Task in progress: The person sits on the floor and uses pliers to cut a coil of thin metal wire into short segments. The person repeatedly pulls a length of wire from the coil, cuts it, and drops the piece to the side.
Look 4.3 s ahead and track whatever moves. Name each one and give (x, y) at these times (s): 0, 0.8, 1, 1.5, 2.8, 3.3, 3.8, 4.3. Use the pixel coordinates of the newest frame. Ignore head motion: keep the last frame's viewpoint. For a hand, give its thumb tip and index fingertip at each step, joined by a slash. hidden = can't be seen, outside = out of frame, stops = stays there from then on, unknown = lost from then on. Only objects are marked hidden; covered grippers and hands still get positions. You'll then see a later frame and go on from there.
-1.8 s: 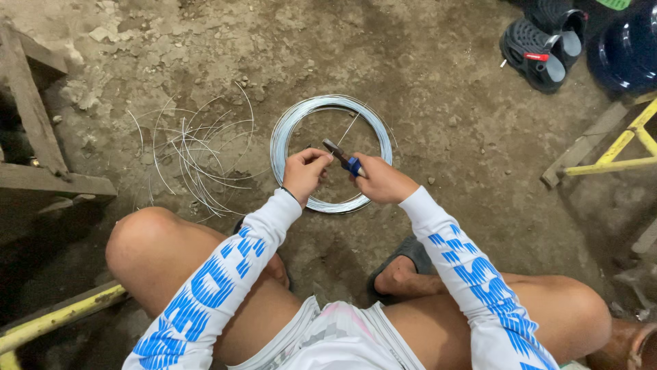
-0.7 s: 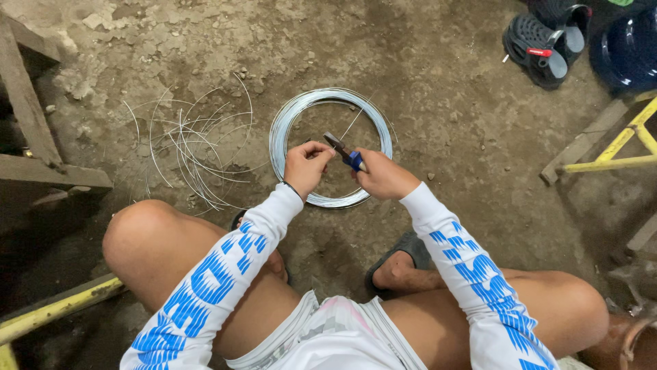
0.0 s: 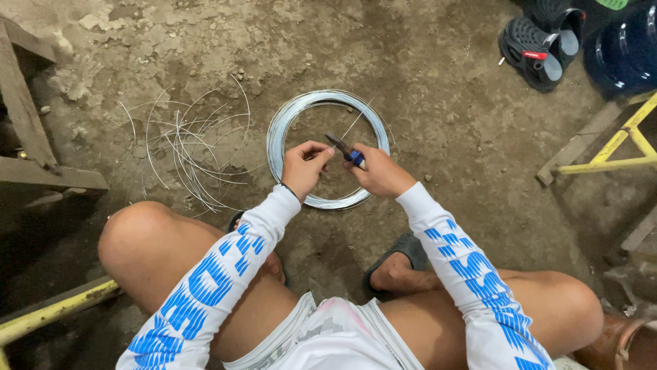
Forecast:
blue-handled pliers: (350, 154) (352, 154) (351, 156) (346, 162) (357, 171) (364, 161) (418, 121) (331, 14)
short cut wire segment: (348, 132) (348, 131) (349, 129) (346, 129) (325, 123) stops
left hand: (331, 152)/(331, 153) (325, 136)/(314, 138) (340, 149)/(331, 136) (338, 148)/(340, 153) (318, 143)/(321, 148) (319, 135)/(324, 142) (321, 138)/(324, 144) (324, 141)/(326, 147)
right hand: (346, 167)/(353, 162) (351, 167)/(353, 163) (350, 169)/(350, 161) (348, 175)/(350, 162) (355, 180)/(358, 168) (350, 174)/(357, 163) (394, 135)/(402, 130) (299, 33)/(312, 23)

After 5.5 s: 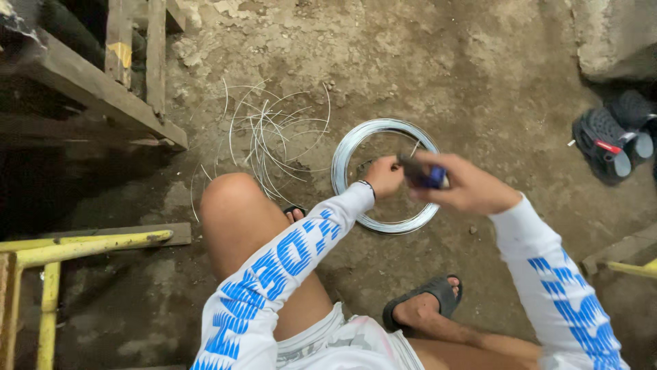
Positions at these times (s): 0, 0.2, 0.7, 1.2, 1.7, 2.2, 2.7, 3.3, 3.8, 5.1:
blue-handled pliers: (426, 175) (413, 261) (394, 274) stops
coil of thin metal wire: (386, 176) (386, 176) (386, 176) (389, 173) (387, 176) (391, 176) (402, 174) (406, 181) stops
short cut wire segment: (413, 152) (407, 153) (431, 169) (434, 157) (425, 152) (432, 151) (441, 154) (437, 162) (423, 150) (429, 175)
left hand: (404, 165)/(403, 164) (404, 166)/(402, 170) (417, 189)/(412, 192) (414, 173)/(411, 182) (410, 158)/(408, 169) (420, 157)/(418, 167) (424, 163)/(421, 172) (417, 159)/(418, 172) (407, 151)/(415, 154) (416, 178)/(415, 177)
right hand: (414, 199)/(408, 179) (425, 276)/(421, 267) (421, 211)/(425, 205) (455, 191)/(456, 189) (409, 226)/(401, 227) (417, 212)/(409, 210) (511, 191)/(521, 187) (486, 167)/(484, 161) (469, 178)/(464, 169) (457, 179)/(459, 174)

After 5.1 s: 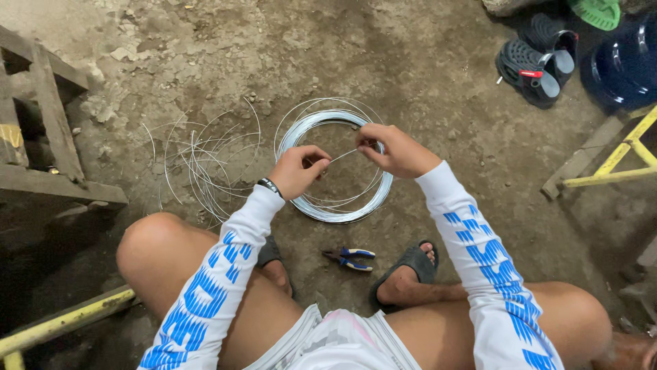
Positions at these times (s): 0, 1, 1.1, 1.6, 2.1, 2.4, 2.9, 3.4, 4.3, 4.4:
short cut wire segment: (340, 156) (339, 132) (344, 145) (338, 157) (336, 162) (334, 143) (346, 104) (350, 119) (349, 130) (349, 129)
left hand: (328, 163)/(329, 161) (318, 152)/(325, 147) (327, 160)/(333, 155) (330, 164)/(333, 167) (330, 167)/(329, 172) (313, 144)/(316, 144) (291, 117)/(294, 103) (311, 133)/(317, 129) (320, 143)/(323, 140) (320, 143)/(323, 141)
right hand: (359, 152)/(361, 146) (356, 169)/(352, 162) (347, 170)/(344, 164) (345, 166)/(343, 159) (344, 167)/(341, 161) (371, 140)/(370, 135) (400, 111)/(402, 106) (401, 121)/(400, 116) (398, 129)/(399, 125) (397, 129)/(398, 125)

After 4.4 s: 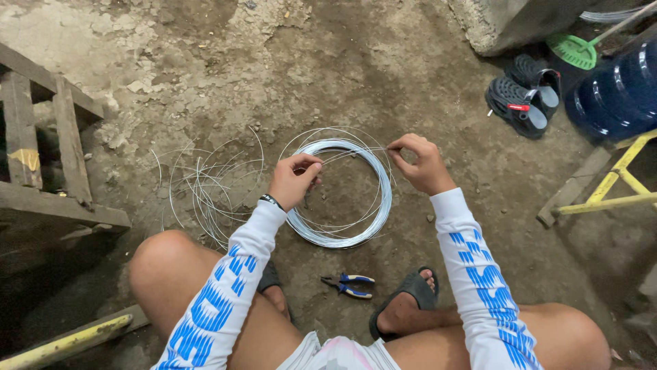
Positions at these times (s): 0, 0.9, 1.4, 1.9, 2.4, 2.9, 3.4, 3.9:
short cut wire segment: (346, 153) (352, 172) (345, 173) (348, 172) (350, 173) (348, 172) (354, 178) (355, 181)
left hand: (319, 166)/(322, 164) (330, 190)/(334, 191) (342, 192)/(344, 192) (347, 192)/(349, 191) (348, 193)/(350, 193) stops
right hand: (391, 153)/(392, 149) (385, 160)/(384, 154) (359, 182)/(358, 156) (351, 208)/(352, 179) (352, 202)/(353, 184) (364, 194)/(365, 188) (359, 206)/(357, 204) (356, 217)/(355, 219)

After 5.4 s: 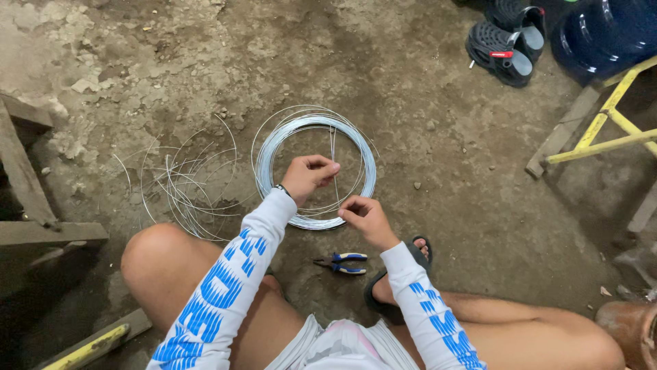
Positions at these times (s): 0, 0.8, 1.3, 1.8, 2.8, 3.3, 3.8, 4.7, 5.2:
short cut wire segment: (334, 159) (335, 160) (335, 164) (344, 169) (346, 171) (340, 171) (345, 172) stops
left hand: (335, 167)/(335, 168) (338, 172)/(338, 173) (335, 166)/(336, 167) (342, 178)/(341, 179) (345, 179)/(342, 183) (340, 174)/(338, 177) (343, 180)/(341, 183) (343, 177)/(340, 181) (344, 176)/(343, 176)
right hand: (340, 212)/(340, 212) (338, 191)/(335, 191) (327, 219)/(327, 219) (336, 199)/(336, 195) (335, 199)/(332, 198) (324, 215)/(323, 216) (334, 201)/(331, 200) (324, 209)/(322, 209) (325, 208)/(324, 208)

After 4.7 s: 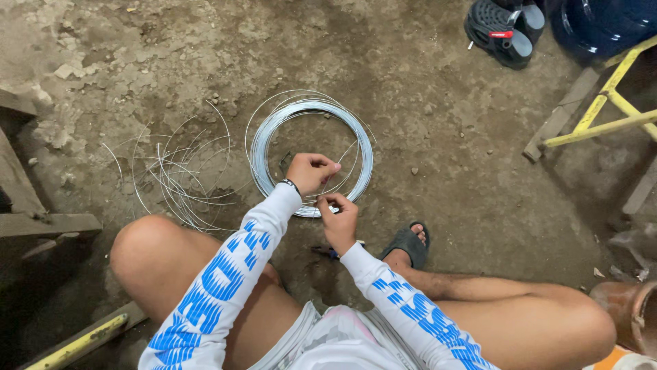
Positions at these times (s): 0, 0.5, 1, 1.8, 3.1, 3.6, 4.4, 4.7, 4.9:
blue-handled pliers: (331, 252) (331, 252) (331, 252) (333, 251) (345, 181) stops
right hand: (320, 199)/(318, 200) (321, 198)/(320, 198) (324, 202)/(325, 192) (341, 260)/(342, 245) (356, 198)/(347, 186) (352, 198)/(347, 187) stops

